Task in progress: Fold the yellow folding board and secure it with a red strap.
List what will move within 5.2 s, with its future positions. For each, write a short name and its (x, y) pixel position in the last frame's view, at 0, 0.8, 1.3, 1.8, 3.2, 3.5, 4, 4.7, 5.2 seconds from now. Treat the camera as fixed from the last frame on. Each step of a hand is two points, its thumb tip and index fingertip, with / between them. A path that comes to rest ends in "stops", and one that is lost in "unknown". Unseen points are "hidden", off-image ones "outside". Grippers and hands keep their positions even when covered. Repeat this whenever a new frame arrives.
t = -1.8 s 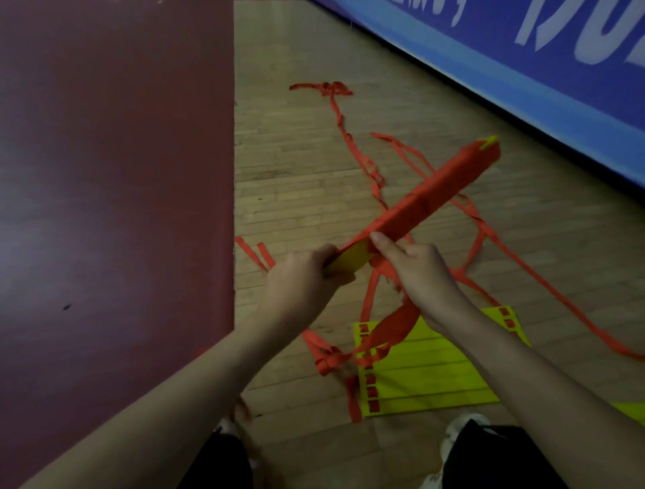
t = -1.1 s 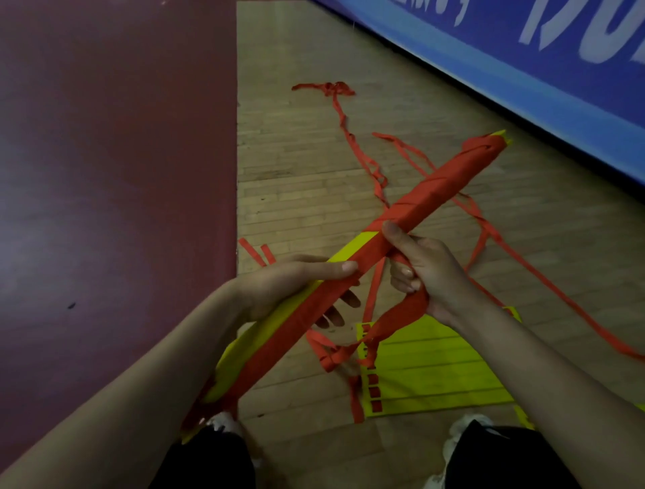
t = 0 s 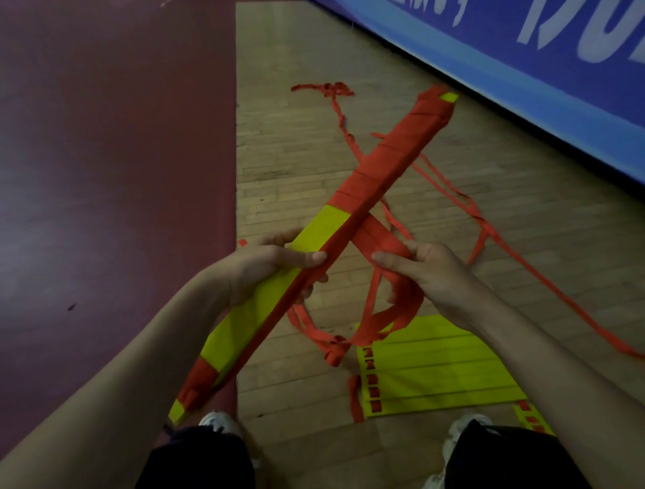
folded yellow slat bundle wrapped in red: (322, 237) (361, 264) (391, 258) (397, 249) (393, 242) (386, 239) (391, 231) (368, 234) (378, 244)
red strap: (405, 297) (404, 318) (441, 310) (453, 305) (416, 316) (422, 318) (423, 321) (425, 321) (417, 320)
left hand: (330, 265)/(333, 248) (370, 274)/(362, 248) (387, 263)/(390, 284) (379, 285)/(392, 286) (388, 258)/(371, 241) (370, 284)/(377, 271) (365, 297)/(379, 282) (365, 253)/(370, 257) (373, 260)/(364, 246)
right hand: (370, 257)/(374, 263) (376, 241)/(380, 255) (419, 234)/(422, 248) (418, 261)/(411, 261) (398, 231)/(403, 252) (401, 225)/(399, 245) (403, 231)/(403, 250) (387, 263)/(402, 275) (388, 242)/(391, 267)

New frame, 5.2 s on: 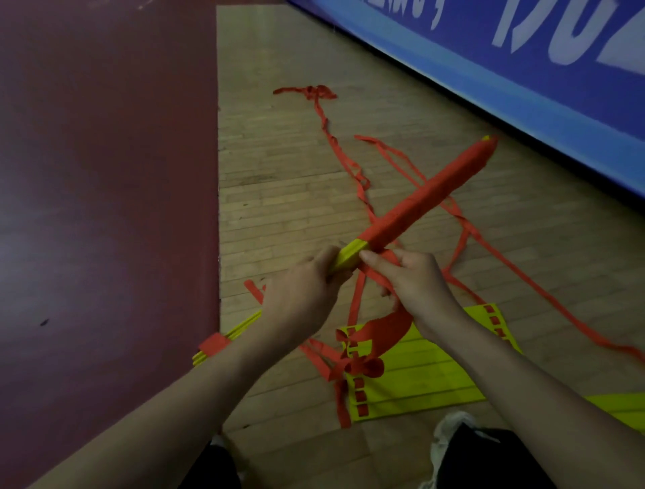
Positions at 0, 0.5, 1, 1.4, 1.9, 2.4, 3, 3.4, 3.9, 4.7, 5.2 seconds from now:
folded yellow slat bundle wrapped in red: (353, 250) (381, 238) (375, 222) (358, 243) (346, 243) (350, 240) (374, 245) (370, 243) (364, 236) (353, 242) (392, 238)
red strap: (393, 325) (401, 319) (399, 320) (403, 319) (412, 328) (401, 319) (389, 326) (397, 315) (406, 317) (407, 325) (405, 318)
left hand: (349, 265)/(340, 252) (363, 259)/(344, 226) (335, 295)/(346, 296) (331, 254)/(334, 282) (320, 245)/(340, 277) (333, 253)/(343, 274) (364, 277)/(342, 265) (364, 294)/(369, 274) (351, 278)/(361, 281) (337, 249)/(351, 279) (378, 275)/(357, 261)
right hand: (363, 247)/(366, 272) (380, 230)/(380, 248) (371, 243)/(357, 247) (362, 279)/(369, 285) (364, 256)/(379, 282) (365, 257)/(377, 265) (356, 244)/(367, 272) (370, 237)/(380, 251) (371, 245)/(369, 257) (365, 246)/(379, 261) (372, 230)/(378, 259)

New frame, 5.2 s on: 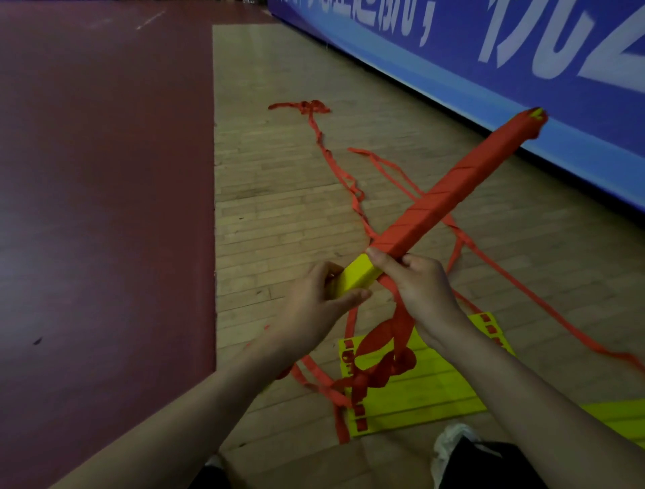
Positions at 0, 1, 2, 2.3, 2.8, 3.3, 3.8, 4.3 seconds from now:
folded yellow slat bundle wrapped in red: (383, 252) (386, 220) (379, 223) (403, 230) (384, 235) (373, 234) (372, 223) (398, 234)
red strap: (397, 331) (392, 322) (405, 330) (397, 343) (387, 331) (400, 325) (411, 332) (400, 340)
left hand: (370, 289)/(349, 275) (328, 257)/(342, 277) (345, 257)/(352, 281) (371, 276)/(348, 288) (372, 293)/(366, 303) (359, 277)/(352, 284) (333, 262)/(345, 275) (368, 286)/(360, 249)
right hand: (363, 245)/(370, 272) (365, 268)/(364, 269) (365, 256)/(388, 269) (362, 250)/(382, 278) (373, 246)/(378, 254) (370, 259)/(365, 264) (366, 268)/(389, 272) (366, 239)/(371, 267)

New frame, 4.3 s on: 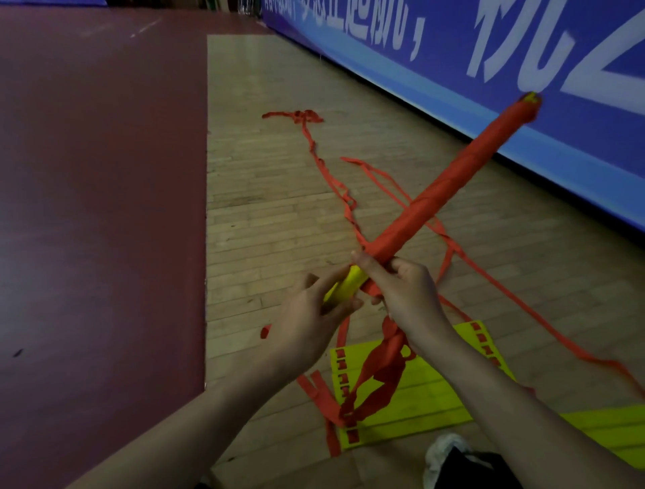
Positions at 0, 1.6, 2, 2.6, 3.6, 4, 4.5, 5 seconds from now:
folded yellow slat bundle wrapped in red: (387, 245) (366, 260) (368, 254) (376, 238) (378, 242) (367, 251) (399, 222) (378, 220)
red strap: (389, 351) (382, 361) (381, 358) (384, 344) (384, 343) (381, 342) (381, 344) (363, 321)
left hand: (358, 296)/(350, 259) (330, 299)/(320, 274) (327, 296)/(322, 277) (315, 287)/(328, 309) (333, 263)/(350, 301) (345, 311)/(345, 295) (344, 309)/(353, 269) (338, 304)/(350, 263)
right hand: (355, 250)/(360, 277) (344, 277)/(348, 287) (345, 274)/(347, 280) (356, 263)/(355, 266) (356, 260)/(353, 263) (359, 277)/(350, 286) (354, 305)/(351, 302) (353, 284)/(349, 287)

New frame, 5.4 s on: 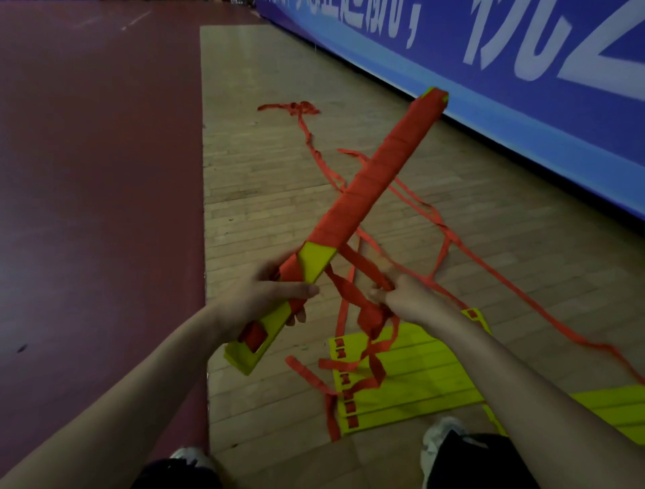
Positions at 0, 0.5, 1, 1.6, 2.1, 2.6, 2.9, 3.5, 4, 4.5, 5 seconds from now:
folded yellow slat bundle wrapped in red: (336, 230) (330, 205) (331, 231) (295, 217) (278, 206) (271, 196) (306, 211) (331, 221) (292, 195) (283, 203) (269, 216)
red strap: (371, 308) (380, 292) (394, 284) (376, 299) (387, 299) (373, 304) (339, 301) (353, 298) (360, 302) (378, 275) (388, 256)
left hand: (319, 293)/(325, 257) (310, 279)/(306, 231) (298, 283)/(294, 231) (272, 267)/(261, 223) (250, 256)/(239, 214) (247, 260)/(230, 215) (309, 274)/(294, 233) (335, 290)/(329, 250) (280, 268)/(262, 220) (248, 270)/(253, 226) (237, 275)/(240, 235)
right hand: (368, 291)/(370, 290) (379, 269)/(380, 268) (397, 259)/(396, 254) (392, 264)/(393, 261) (409, 253)/(403, 261) (406, 256)/(392, 272) (362, 229)/(339, 257) (370, 226)/(354, 240) (351, 339)/(357, 308) (387, 292)/(391, 284) (405, 247)/(407, 250)

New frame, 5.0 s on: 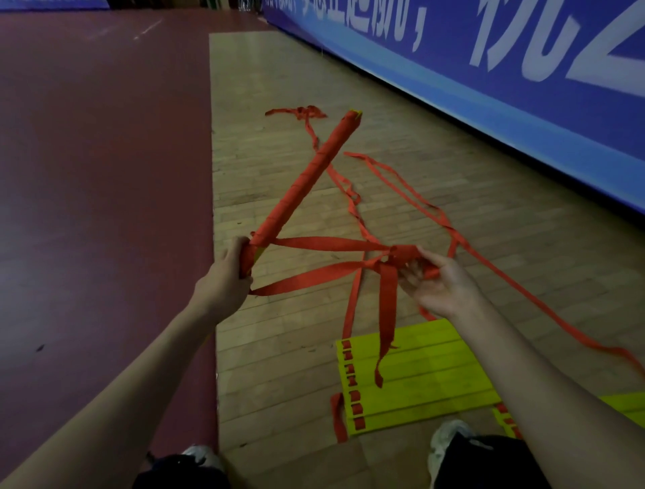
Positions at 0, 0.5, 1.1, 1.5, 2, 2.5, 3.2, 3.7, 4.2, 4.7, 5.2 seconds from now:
folded yellow slat bundle wrapped in red: (277, 220) (325, 229) (285, 214) (333, 222) (332, 229) (293, 227) (323, 243) (269, 223) (281, 222) (272, 217) (253, 208)
red strap: (393, 258) (353, 273) (411, 277) (362, 282) (357, 284) (369, 282) (360, 291) (349, 276) (369, 293) (367, 302) (384, 268)
left hand: (246, 277)/(249, 238) (342, 298)/(323, 269) (298, 272)/(287, 247) (346, 296)/(336, 262) (344, 292)/(336, 266) (311, 282)/(299, 258) (338, 284)/(330, 269) (289, 266)/(275, 252) (299, 265)/(286, 251) (291, 262)/(278, 250) (274, 255)/(258, 240)
right hand: (410, 250)/(412, 252) (370, 256)/(359, 264) (416, 245)/(410, 249) (361, 249)/(355, 261) (359, 256)/(356, 263) (381, 253)/(379, 257) (359, 240)/(361, 262) (387, 277)/(394, 277) (378, 265)/(372, 251) (368, 289)/(380, 299) (408, 273)/(412, 273)

